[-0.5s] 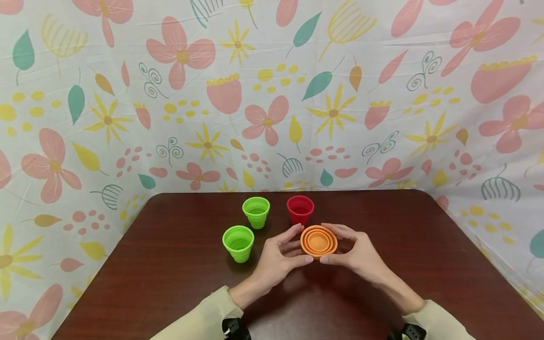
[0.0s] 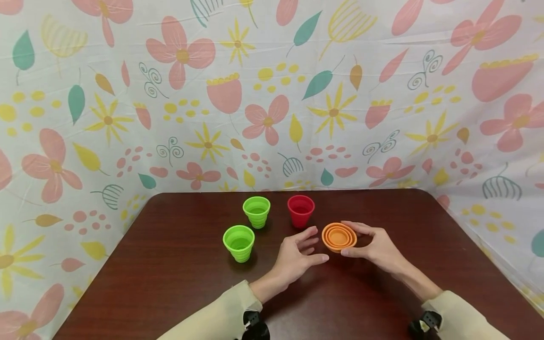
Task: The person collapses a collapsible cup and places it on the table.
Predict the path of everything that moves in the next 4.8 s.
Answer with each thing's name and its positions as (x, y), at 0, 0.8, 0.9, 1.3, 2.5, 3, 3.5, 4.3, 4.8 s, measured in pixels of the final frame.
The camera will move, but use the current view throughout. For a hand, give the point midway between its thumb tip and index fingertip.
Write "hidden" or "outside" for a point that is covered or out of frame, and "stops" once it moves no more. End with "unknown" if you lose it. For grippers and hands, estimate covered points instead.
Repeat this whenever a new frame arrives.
left hand: (331, 240) (342, 241) (343, 240) (344, 241) (346, 239) (333, 237) (322, 248) (309, 245) (279, 244)
right hand: (349, 236) (359, 235) (359, 235) (360, 237) (361, 230) (345, 237) (329, 251) (311, 249) (287, 250)

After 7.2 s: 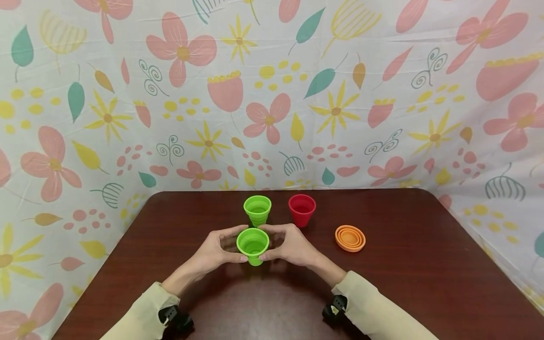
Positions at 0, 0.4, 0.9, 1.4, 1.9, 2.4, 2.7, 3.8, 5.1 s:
green collapsible cup: (253, 246) (259, 246) (274, 247) (286, 249) (290, 250) (290, 251) (291, 253) stops
left hand: (257, 242) (263, 242) (278, 242) (289, 243) stops
right hand: (266, 243) (272, 243) (287, 244) (299, 245) (304, 245) (305, 245) (306, 243) (308, 243) (308, 240)

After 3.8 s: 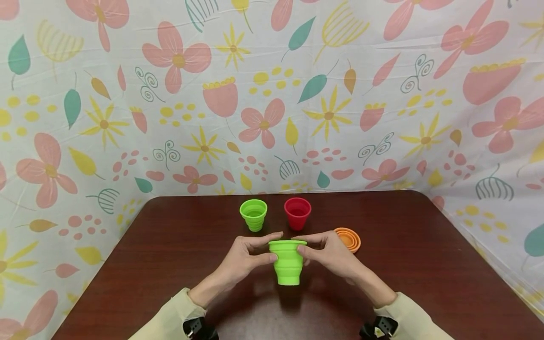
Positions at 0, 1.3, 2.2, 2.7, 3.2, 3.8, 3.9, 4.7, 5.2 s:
green collapsible cup: (288, 261) (287, 258) (286, 257) (285, 249) (286, 249) (288, 245) (289, 243) (287, 242) (284, 240)
left hand: (289, 246) (289, 245) (288, 248) (287, 240) (288, 239) (287, 236) (287, 236) (288, 235) (287, 231)
right hand: (303, 245) (303, 242) (303, 242) (305, 240) (305, 241) (306, 235) stops

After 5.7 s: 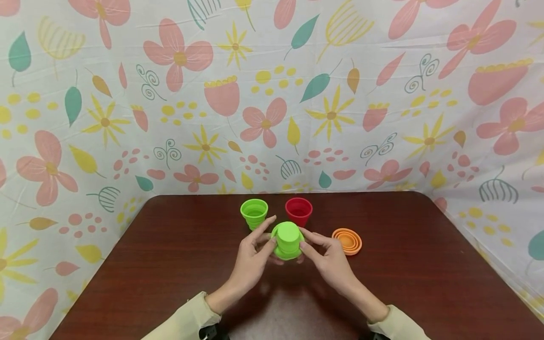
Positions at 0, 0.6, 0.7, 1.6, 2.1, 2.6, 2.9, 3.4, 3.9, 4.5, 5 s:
left hand: (287, 228) (290, 235) (289, 234) (291, 238) stops

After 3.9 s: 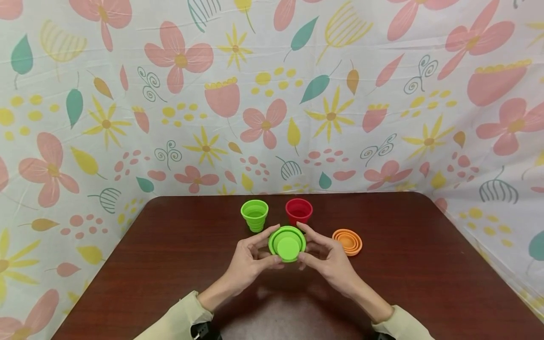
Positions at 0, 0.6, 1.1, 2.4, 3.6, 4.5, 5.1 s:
green collapsible cup: (287, 244) (288, 245) (289, 246) (289, 251) (289, 255) (289, 249) (288, 247)

